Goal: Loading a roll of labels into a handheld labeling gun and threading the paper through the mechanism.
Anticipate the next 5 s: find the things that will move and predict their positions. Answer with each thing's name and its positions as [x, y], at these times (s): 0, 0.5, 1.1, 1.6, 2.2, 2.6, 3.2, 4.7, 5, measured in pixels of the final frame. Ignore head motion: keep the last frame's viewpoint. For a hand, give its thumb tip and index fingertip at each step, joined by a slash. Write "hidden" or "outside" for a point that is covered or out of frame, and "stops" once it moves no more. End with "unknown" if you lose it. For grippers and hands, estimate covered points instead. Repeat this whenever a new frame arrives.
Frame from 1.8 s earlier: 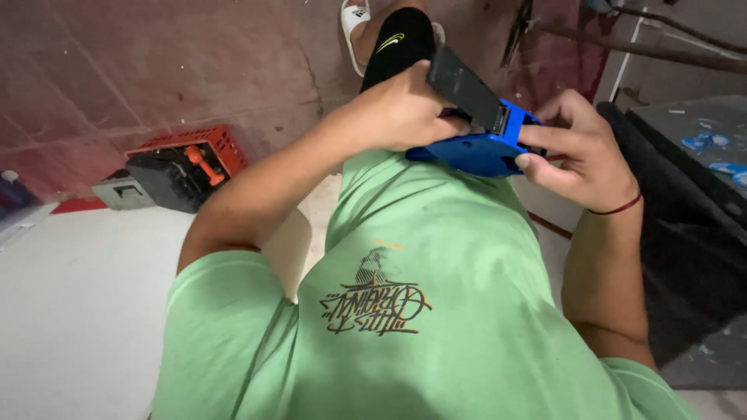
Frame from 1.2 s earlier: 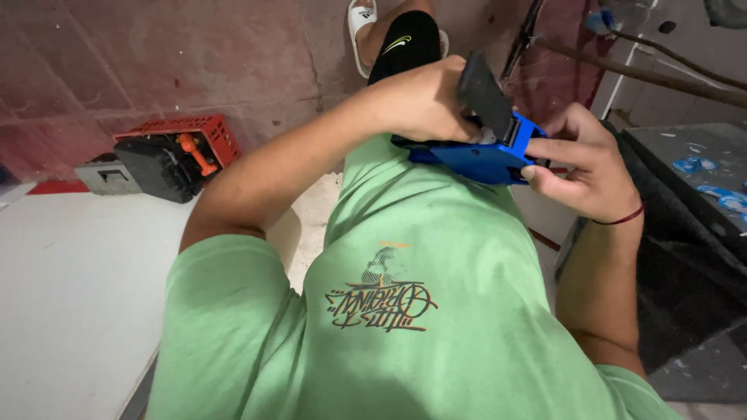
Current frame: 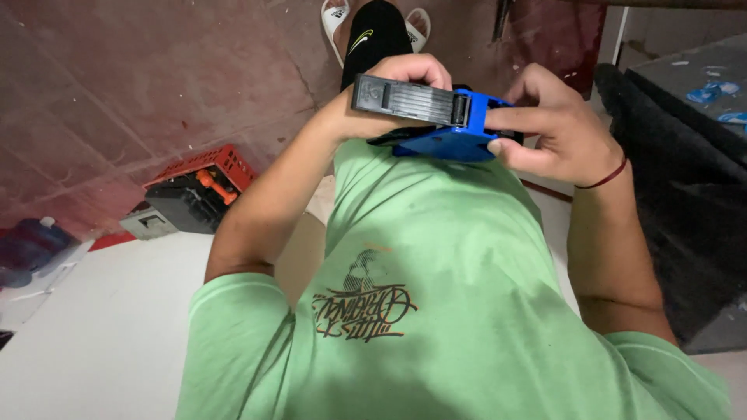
left hand: [446, 120]/[434, 103] [434, 121]/[441, 95] [440, 123]/[441, 113] [427, 118]/[427, 117] [436, 113]/[435, 110] [437, 112]/[436, 109] [437, 109]/[430, 106] [475, 127]/[473, 117] [442, 90]/[456, 86]
right hand: [493, 141]/[476, 118] [491, 144]/[474, 124] [484, 153]/[470, 131] [485, 150]/[469, 128] [484, 146]/[468, 126] [482, 144]/[466, 122] [481, 137]/[462, 115] [486, 121]/[492, 136] [508, 103]/[513, 121]

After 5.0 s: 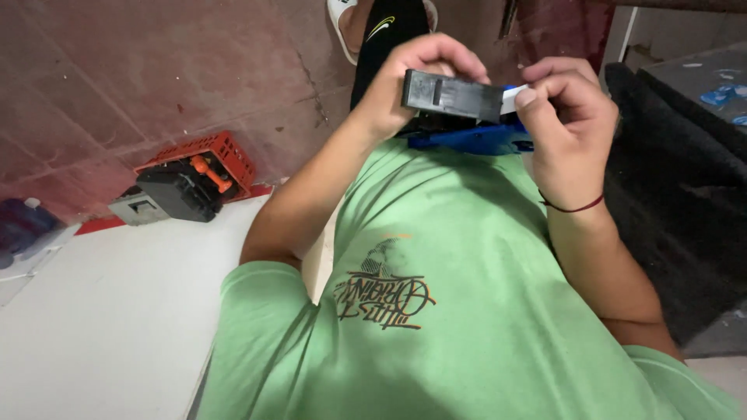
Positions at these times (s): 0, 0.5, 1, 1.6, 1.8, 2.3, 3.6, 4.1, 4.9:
blue and black labeling gun: [469, 121] [466, 121] [464, 118] [464, 122] [462, 121] [462, 122] [454, 121] [458, 123] [453, 114]
white label paper strip: [514, 99] [514, 93] [511, 91] [507, 96] [503, 95] [503, 94] [497, 93] [491, 95] [485, 89]
left hand: [456, 71]/[470, 68] [420, 116]/[441, 98] [423, 131]/[436, 103] [465, 109]/[471, 89] [465, 107]/[467, 97] [477, 114]/[470, 92] [412, 90]/[443, 95] [442, 116]/[439, 103] [440, 114]/[450, 100]
right hand: [524, 88]/[527, 108] [528, 81]/[532, 101] [525, 81]/[526, 98] [522, 84]/[523, 101] [515, 85]/[521, 103] [515, 81]/[514, 91] [485, 133]/[481, 82] [479, 132]/[473, 85] [470, 128]/[464, 80]

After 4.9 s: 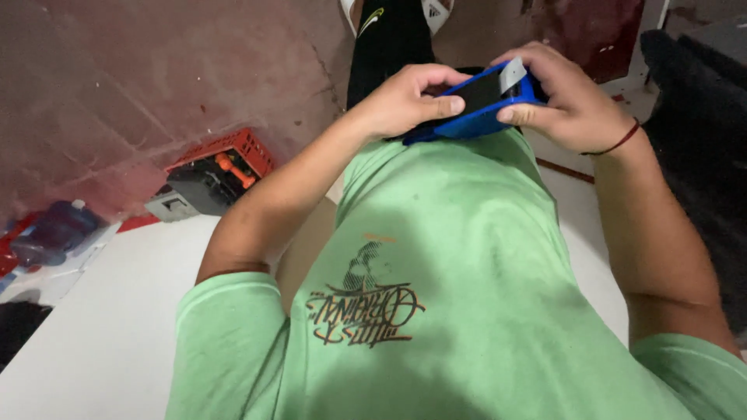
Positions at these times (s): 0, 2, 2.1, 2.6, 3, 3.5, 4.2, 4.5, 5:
blue and black labeling gun: [479, 104] outside [339, 2] [411, 29] [508, 63] [482, 104] [196, 284] [201, 283] [172, 283]
white label paper strip: [512, 76] outside outside outside outside outside [59, 224] [80, 209] [36, 210]
left hand: [464, 105]/[474, 89] outside [66, 7]/outside [201, 87]/outside [341, 160]/[405, 40] [327, 221]/[377, 128] [106, 273]/[123, 212] [126, 261]/[139, 218] [98, 261]/[119, 212]
right hand: [497, 118]/[489, 68] outside outside outside outside [527, 4]/[489, 1] [269, 163]/[219, 153] [109, 230]/[118, 219] [55, 227]/[83, 227]

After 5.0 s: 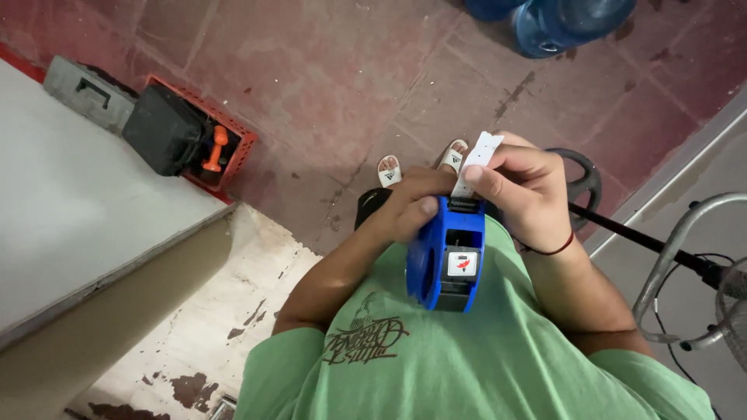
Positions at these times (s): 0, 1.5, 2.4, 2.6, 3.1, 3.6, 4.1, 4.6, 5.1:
blue and black labeling gun: [448, 255] [410, 259] [438, 211] [437, 210] [447, 213] [438, 223] [423, 234] [408, 245] [412, 242]
white label paper strip: [477, 162] [440, 162] [423, 104] [432, 100] [425, 106] [419, 112] [422, 127] [418, 137] [415, 130]
left hand: [437, 202]/[473, 197] [403, 211]/[434, 210] [389, 165]/[446, 139] [390, 162]/[444, 142] [386, 168]/[436, 146] [383, 178]/[437, 158] [374, 187]/[432, 173] stops
right hand: [461, 171]/[471, 188] [422, 177]/[422, 193] [427, 223]/[420, 202] [431, 211]/[426, 194] [470, 211]/[468, 202] [426, 218]/[429, 210] [424, 233]/[429, 227] [404, 245]/[399, 226] [409, 243]/[413, 230]

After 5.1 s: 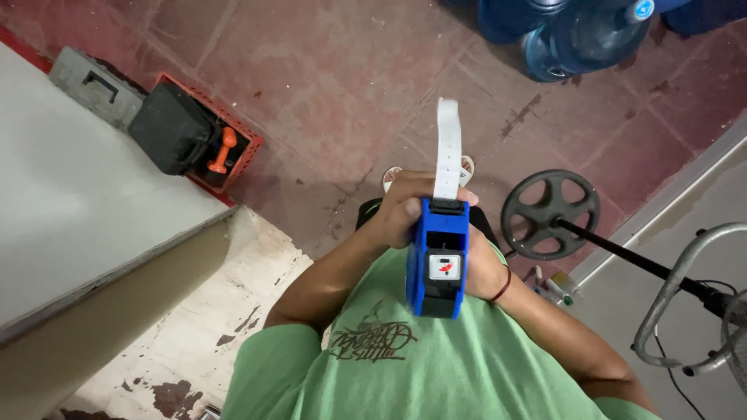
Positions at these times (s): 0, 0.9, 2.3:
blue and black labeling gun: [439, 259] [410, 308] [667, 158]
white label paper strip: [448, 149] [476, 270] [545, 169]
left hand: [416, 203]/[472, 198] [445, 265]/[457, 272] [707, 122]/[640, 155]
right hand: [428, 259]/[433, 247] [471, 282]/[458, 259] [553, 157]/[547, 155]

